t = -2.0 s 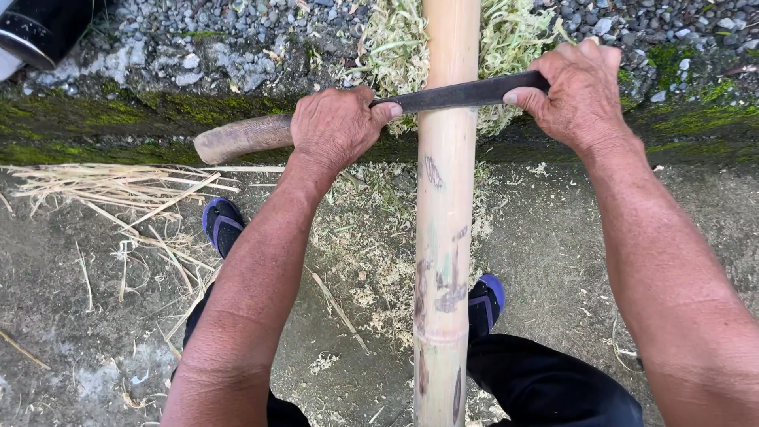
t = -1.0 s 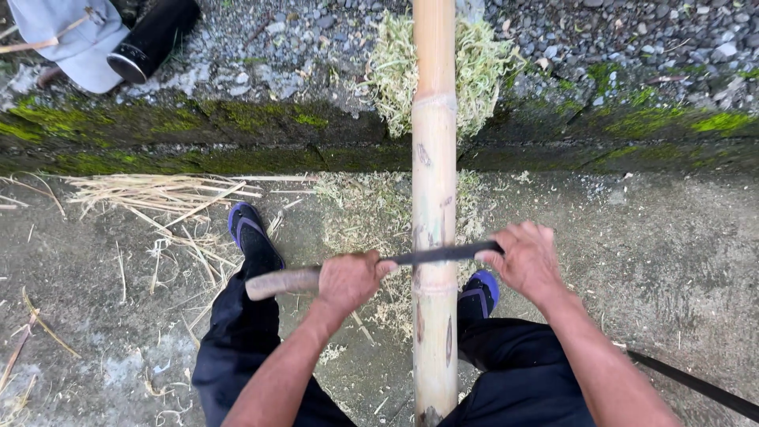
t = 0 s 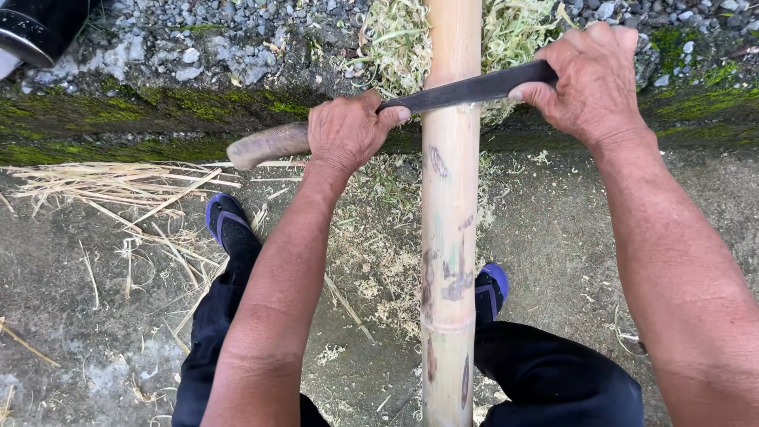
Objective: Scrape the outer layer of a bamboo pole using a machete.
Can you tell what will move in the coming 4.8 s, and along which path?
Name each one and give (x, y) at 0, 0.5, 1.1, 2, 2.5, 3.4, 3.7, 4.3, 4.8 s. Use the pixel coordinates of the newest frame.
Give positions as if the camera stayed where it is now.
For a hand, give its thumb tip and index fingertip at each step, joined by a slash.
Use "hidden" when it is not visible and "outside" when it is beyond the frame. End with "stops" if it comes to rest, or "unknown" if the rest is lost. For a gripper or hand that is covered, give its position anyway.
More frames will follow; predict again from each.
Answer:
machete with wooden handle: (397, 106) (393, 164) (387, 211) (397, 210) (395, 182) (396, 199) (396, 196) (394, 179) (392, 199)
left hand: (409, 116)/(373, 123) (403, 174)/(371, 183) (399, 217)/(365, 231) (406, 212)/(368, 219) (414, 192)/(373, 200) (411, 207)/(371, 215) (407, 205)/(368, 213) (412, 185)/(373, 196) (411, 218)/(373, 227)
right hand: (517, 102)/(542, 77) (501, 157)/(522, 137) (491, 210)/(508, 198) (497, 203)/(514, 190) (499, 190)/(514, 180) (502, 193)/(521, 179) (498, 199)/(517, 186) (498, 171)/(517, 163) (496, 197)/(512, 190)

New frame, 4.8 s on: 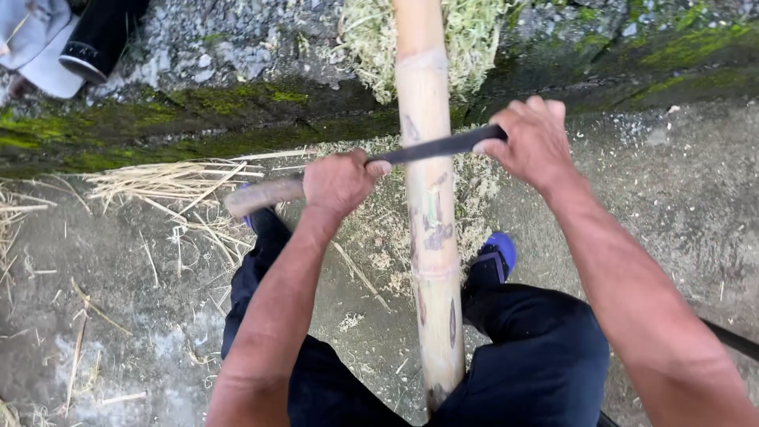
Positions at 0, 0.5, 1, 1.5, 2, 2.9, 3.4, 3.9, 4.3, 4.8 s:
machete with wooden handle: (375, 161) (384, 236) (368, 75) (370, 89) (379, 189) (376, 205) (372, 194) (374, 233) (380, 236) (374, 154)
left hand: (391, 177)/(362, 191) (396, 239)/(366, 256) (390, 79)/(352, 95) (389, 95)/(354, 110) (398, 197)/(362, 207) (393, 217)/(363, 224) (388, 199)/(361, 209) (395, 234)/(364, 241) (391, 237)/(365, 255) (392, 160)/(365, 173)
right hand: (473, 151)/(493, 145) (483, 232)/(501, 221) (480, 71)/(501, 64) (477, 87)/(499, 79) (480, 180)/(499, 177) (473, 195)/(492, 186) (469, 186)/(488, 180) (475, 217)/(488, 214) (470, 230)/(490, 223) (475, 152)/(496, 141)

